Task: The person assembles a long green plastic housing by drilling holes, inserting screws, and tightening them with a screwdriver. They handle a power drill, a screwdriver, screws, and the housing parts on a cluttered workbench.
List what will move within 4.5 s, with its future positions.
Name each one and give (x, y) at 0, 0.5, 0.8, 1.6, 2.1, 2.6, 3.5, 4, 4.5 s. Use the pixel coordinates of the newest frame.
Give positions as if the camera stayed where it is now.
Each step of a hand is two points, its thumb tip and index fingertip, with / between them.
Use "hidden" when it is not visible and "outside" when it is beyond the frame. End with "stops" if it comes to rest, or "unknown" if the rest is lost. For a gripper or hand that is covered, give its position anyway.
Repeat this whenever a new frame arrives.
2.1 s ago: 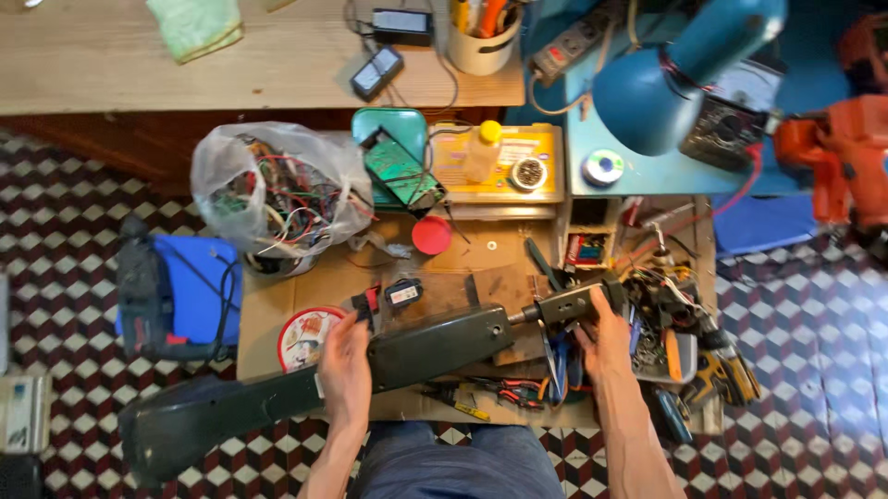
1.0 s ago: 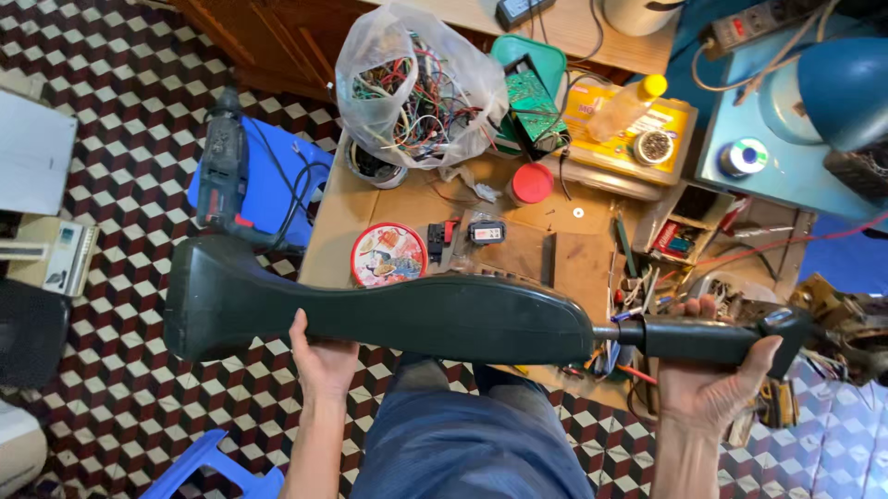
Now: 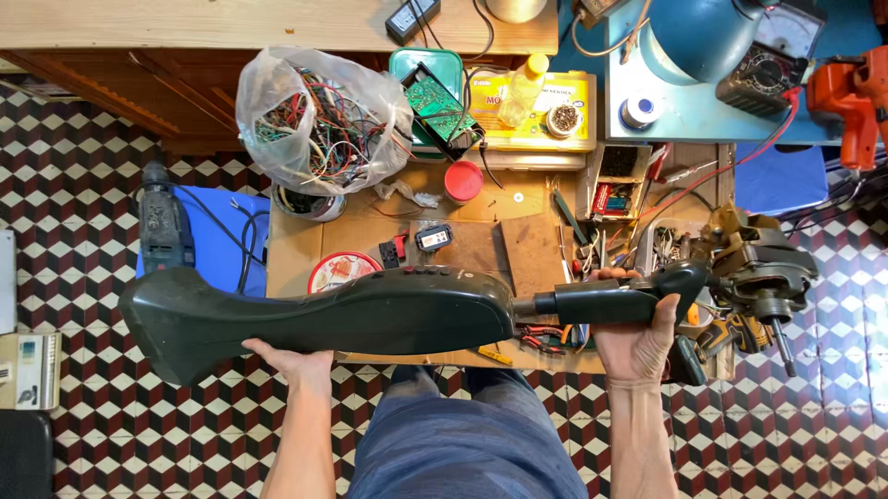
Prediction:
long dark green plastic fan stand housing: (375, 315) (386, 304) (397, 313) (342, 321) (305, 368) (304, 329) (307, 306) stops
metal fan motor with wires: (756, 270) (735, 295) (744, 314) (657, 286) (583, 277) (584, 256) stops
left hand: (243, 343)/(277, 305) (246, 321)/(277, 289) (329, 320)/(244, 317) (236, 297)/(225, 318) (234, 333)/(231, 345) (199, 350)/(187, 353) (185, 344)/(211, 334) (242, 332)/(263, 328) (275, 308)/(289, 312)
right hand: (677, 306)/(639, 276) (659, 300)/(621, 287) (655, 324)/(628, 311) (557, 284)/(558, 285) (487, 279)/(485, 286) (508, 256)/(503, 254) (515, 258)/(509, 259) (516, 260)/(509, 260) (555, 294)/(558, 290)

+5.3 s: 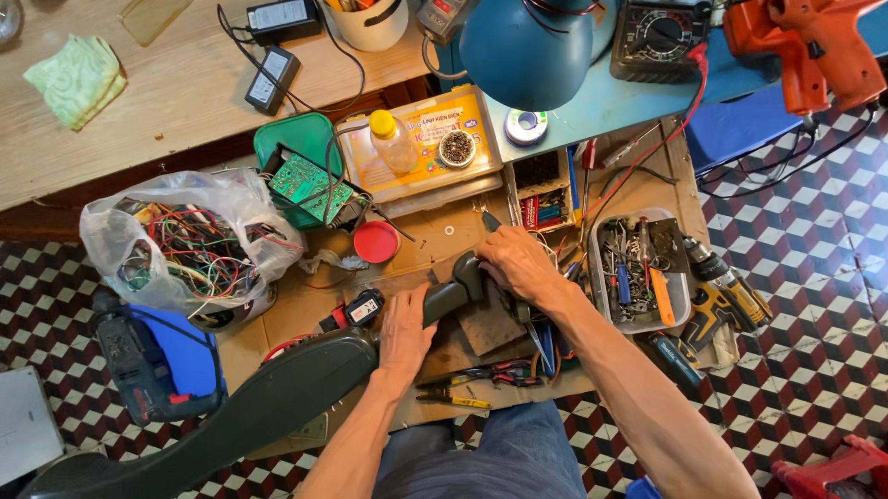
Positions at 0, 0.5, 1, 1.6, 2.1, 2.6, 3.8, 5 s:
long dark green plastic fan stand housing: (271, 402) (279, 391) (252, 413) (228, 443) (220, 459) (230, 443) (259, 436) (259, 436)
metal fan motor with wires: (534, 270) (537, 264) (527, 263) (514, 296) stops
small blue-handled screwdriver: (622, 281) (622, 281) (622, 281) (622, 281) (622, 281) (622, 281) (622, 281) (642, 319)
left hand: (437, 326)/(426, 282) (437, 326)/(428, 286) (436, 330)/(418, 286) (362, 386)/(335, 345) (377, 381)/(370, 348) (375, 373)/(368, 339) (496, 378)/(482, 358) (466, 366)/(460, 355)
right hand: (483, 268)/(480, 258) (493, 275)/(483, 265) (481, 278)/(477, 268) (481, 362)/(486, 340) (436, 320)/(443, 315) (469, 357)/(470, 346) (604, 300)/(605, 301) (640, 324)/(636, 316)

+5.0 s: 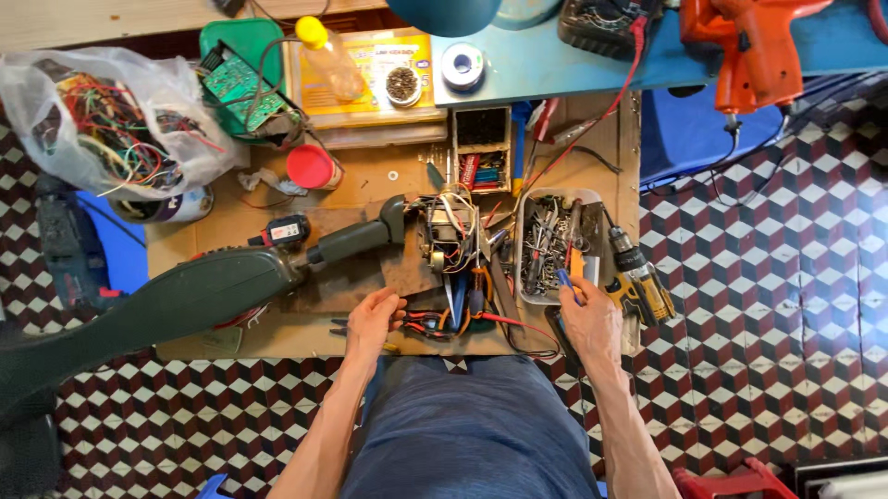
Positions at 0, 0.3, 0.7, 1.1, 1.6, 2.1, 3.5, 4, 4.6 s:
small blue-handled screwdriver: (569, 283) (569, 293) (580, 301) (574, 308) (582, 304) (579, 300) (494, 263) (494, 271) (499, 259)
thin dark-handled screwdriver: hidden (533, 265) (533, 265) (533, 265) (533, 265) (526, 259) (529, 249) (559, 227) (529, 243)
left hand: (392, 299)/(393, 290) (445, 313)/(442, 301) (524, 325)/(523, 305) (523, 326)/(519, 296) (532, 304)/(537, 291) (518, 302)/(517, 297) (495, 277)/(491, 266) (494, 292)/(480, 276) (505, 274)/(502, 262)
right hand: (565, 288)/(568, 282) (568, 295)/(575, 294) (570, 293)/(576, 293) (565, 299)/(573, 298) (574, 298)/(582, 298) (570, 294)/(578, 291) (528, 289)/(537, 278) (553, 241)/(566, 240) (539, 261)/(530, 257)

